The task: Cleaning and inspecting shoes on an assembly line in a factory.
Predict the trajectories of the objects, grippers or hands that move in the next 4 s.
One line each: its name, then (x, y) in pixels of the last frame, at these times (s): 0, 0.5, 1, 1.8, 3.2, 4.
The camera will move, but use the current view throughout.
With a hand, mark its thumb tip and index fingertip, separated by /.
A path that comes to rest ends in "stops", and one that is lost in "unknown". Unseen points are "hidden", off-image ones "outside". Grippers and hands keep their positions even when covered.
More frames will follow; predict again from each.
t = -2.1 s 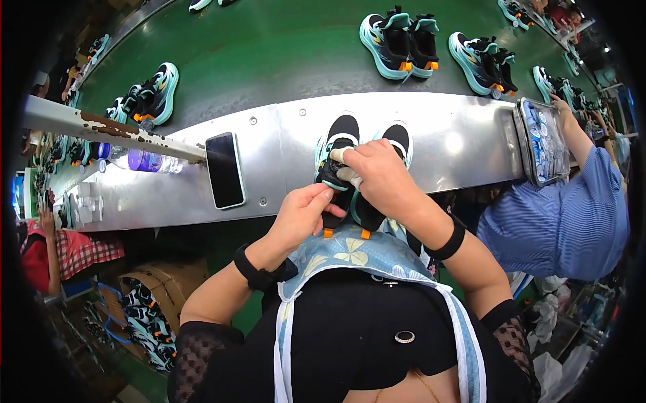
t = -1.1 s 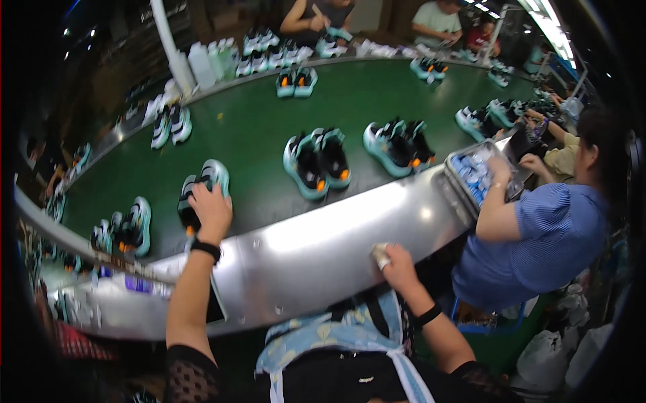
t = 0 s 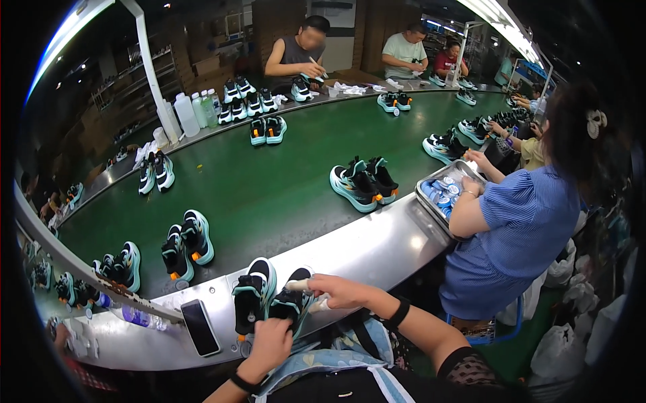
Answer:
black and mint sneaker (left foot): (252, 297) (252, 297) (252, 297) (263, 293) (293, 302) (305, 296)
black and mint sneaker (right foot): (292, 301) (300, 298) (300, 302) (306, 303) (326, 301) (334, 293)
left hand: (285, 333)/(290, 324) (287, 318)/(294, 316) (303, 315)/(309, 321) (254, 302)/(244, 293) (288, 303)/(290, 297) (309, 305)/(311, 293)
right hand: (313, 308)/(294, 282) (318, 303)/(301, 294) (307, 305)/(307, 292) (305, 275)/(290, 256) (329, 306)/(313, 295) (330, 302)/(332, 290)

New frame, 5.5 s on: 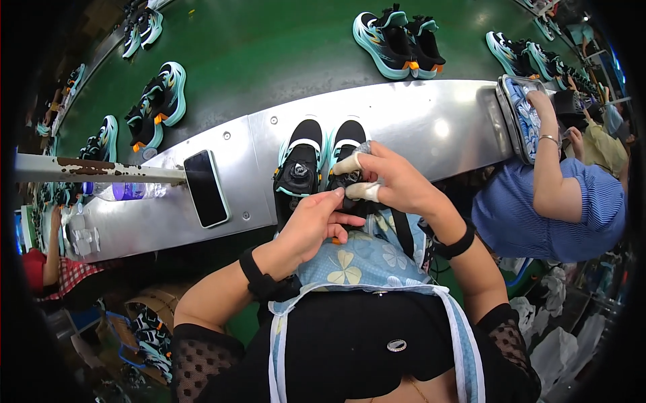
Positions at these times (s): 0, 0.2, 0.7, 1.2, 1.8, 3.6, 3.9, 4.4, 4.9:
black and mint sneaker (left foot): (300, 169) (300, 169) (300, 169) (300, 169) (300, 169) (322, 166) (332, 152) (341, 159) (215, 57)
black and mint sneaker (right foot): (348, 167) (355, 167) (359, 164) (361, 163) (362, 161) (372, 165) (372, 165) (378, 161) (252, 52)
left hand: (339, 190)/(355, 199) (340, 189)/(356, 199) (351, 194)/(366, 199) (355, 190)/(369, 198) (358, 188)/(368, 199) (329, 189)/(329, 169) (333, 185)/(338, 158) (379, 226)/(370, 207) (242, 68)/(236, 76)
right hand: (353, 194)/(339, 170) (351, 193)/(347, 174) (368, 182)/(379, 168) (377, 189)/(370, 157) (395, 188)/(365, 163) (355, 157)/(333, 138) (374, 141)/(358, 120) (401, 166)/(395, 145) (400, 168)/(393, 160)

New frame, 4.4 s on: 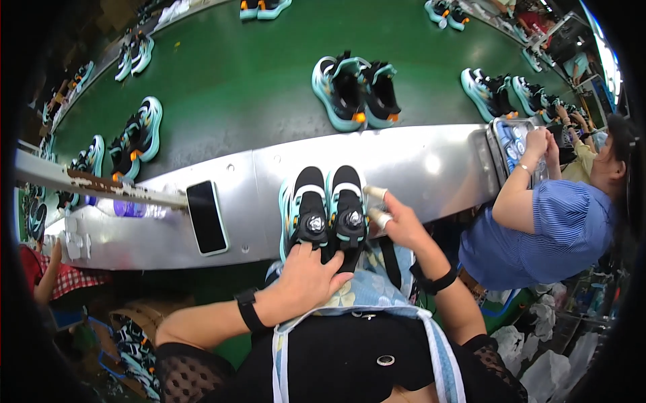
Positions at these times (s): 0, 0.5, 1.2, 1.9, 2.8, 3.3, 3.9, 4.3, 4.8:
black and mint sneaker (left foot): (307, 214) (197, 91) (196, 107) stops
black and mint sneaker (right foot): (347, 213) (232, 89) (233, 96) stops
black and mint sneaker (left foot): (338, 93) (338, 93) (294, 100) (288, 122) (307, 195) (308, 212) (308, 212) (308, 215) (315, 208)
black and mint sneaker (right foot): (380, 94) (380, 94) (355, 121) (373, 120) (378, 204) (379, 201) (388, 200) (403, 191) (403, 191)
left hand: (345, 276)/(338, 257) (222, 106)/(216, 113) (336, 149)/(338, 138) (330, 159)/(331, 128) (342, 230)/(354, 218) (354, 208)/(349, 201) (379, 223)/(379, 225) (290, 226)/(283, 221) (285, 218)/(283, 217)
right hand: (373, 214)/(369, 191) (374, 214)/(367, 206) (397, 223)/(391, 215) (380, 167)/(375, 137) (418, 217)/(407, 200) (394, 214)/(381, 195) (397, 205)/(396, 188) (320, 212)/(285, 192) (309, 218)/(297, 208)

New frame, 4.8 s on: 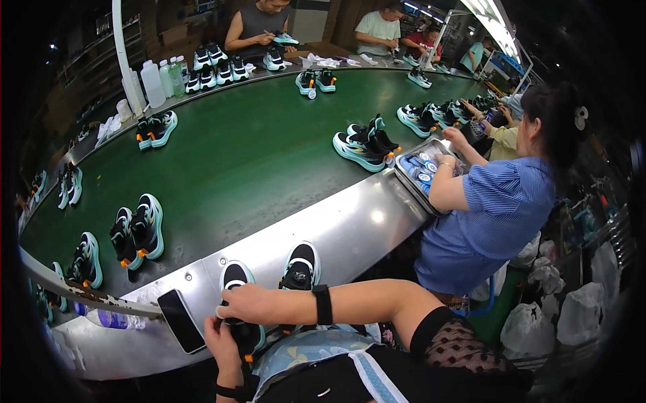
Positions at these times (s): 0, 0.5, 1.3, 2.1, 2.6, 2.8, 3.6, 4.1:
black and mint sneaker (left foot): (240, 307) (247, 303) (253, 303) (261, 304) (262, 301) (265, 300) (270, 292) (270, 292)
black and mint sneaker (right foot): (300, 272) (300, 272) (303, 295) (310, 291) (311, 289) (313, 287) (321, 280) (324, 275)
left hand: (223, 321)/(221, 320) (246, 324)/(245, 327) (264, 314)/(262, 305) (262, 307)/(261, 292) (262, 305)/(262, 288) (262, 305)/(262, 288) (310, 303)/(319, 306) (311, 288)/(322, 293)
right hand: (236, 316)/(223, 311) (255, 312)/(241, 303) (298, 293)/(306, 283) (311, 294)/(319, 281) (312, 293)/(317, 280) (311, 290)/(319, 277) (319, 288)/(318, 271) (336, 285)/(317, 259)

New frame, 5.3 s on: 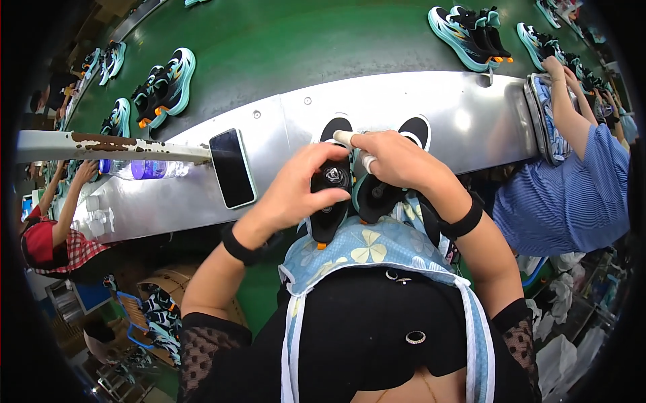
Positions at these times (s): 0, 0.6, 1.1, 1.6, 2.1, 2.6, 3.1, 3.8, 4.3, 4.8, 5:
black and mint sneaker (left foot): (331, 176) (333, 177) (349, 171) (332, 111) (233, 64) stops
black and mint sneaker (right foot): (387, 181) (387, 181) (387, 181) (379, 109) (269, 38) stops
black and mint sneaker (left foot): (457, 39) (457, 39) (457, 39) (457, 39) (457, 39) (453, 44) (376, 111) (376, 111) (376, 118) (381, 112) (385, 111)
black and mint sneaker (right foot): (489, 35) (489, 35) (489, 35) (489, 35) (489, 35) (490, 52) (432, 143) (427, 145) (418, 155) stops
left hand: (343, 199)/(348, 161) (341, 212)/(314, 153) (343, 217)/(338, 182) (358, 134)/(342, 127) (427, 36)/(423, 25) (453, 81)/(450, 75) (388, 179)/(399, 177) (412, 156)/(406, 164) (356, 127)/(344, 118) (358, 122)/(350, 117) (382, 163)/(376, 156)
right hand: (375, 162)/(341, 135) (347, 183)/(329, 157) (387, 159)/(390, 139) (441, 151)/(435, 136) (462, 131)/(466, 124) (455, 136)/(459, 130) (449, 154)/(442, 115) (435, 162)/(427, 130) (403, 112)/(381, 76) (389, 126)/(380, 103) (414, 123)/(404, 93)

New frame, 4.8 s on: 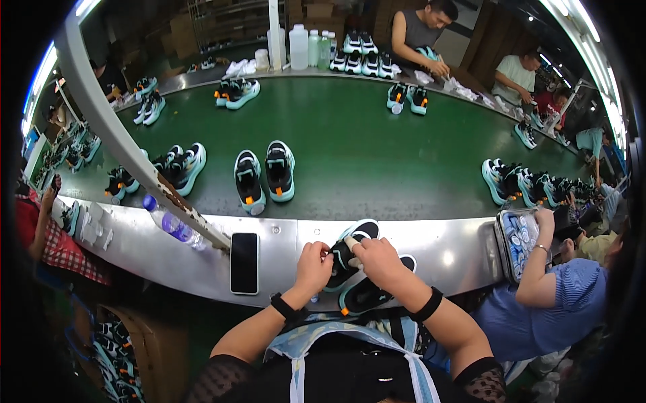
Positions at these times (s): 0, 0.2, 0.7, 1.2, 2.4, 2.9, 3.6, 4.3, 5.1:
black and mint sneaker (left foot): (349, 252) (350, 251) (329, 275) (334, 278) (352, 278) (355, 278) (355, 278) (360, 286) (368, 288)
black and mint sneaker (right foot): (374, 288) (374, 288) (381, 290) (383, 294) (390, 290) (404, 292) (408, 289) (408, 296) (408, 296)
left hand: (331, 257)/(326, 251) (342, 291)/(339, 285) (346, 286)/(346, 278) (347, 292)/(351, 279) (355, 282)/(373, 269) (390, 303)/(392, 313) (394, 301)/(401, 311) (369, 290)/(378, 270) (375, 289)/(386, 275)
right hand: (354, 263)/(350, 245) (372, 263)/(369, 240) (384, 297)/(381, 281) (382, 297)/(384, 285) (392, 290)/(396, 278) (411, 299)/(405, 283) (405, 304)/(406, 292) (393, 273)/(390, 259) (390, 272)/(379, 258)

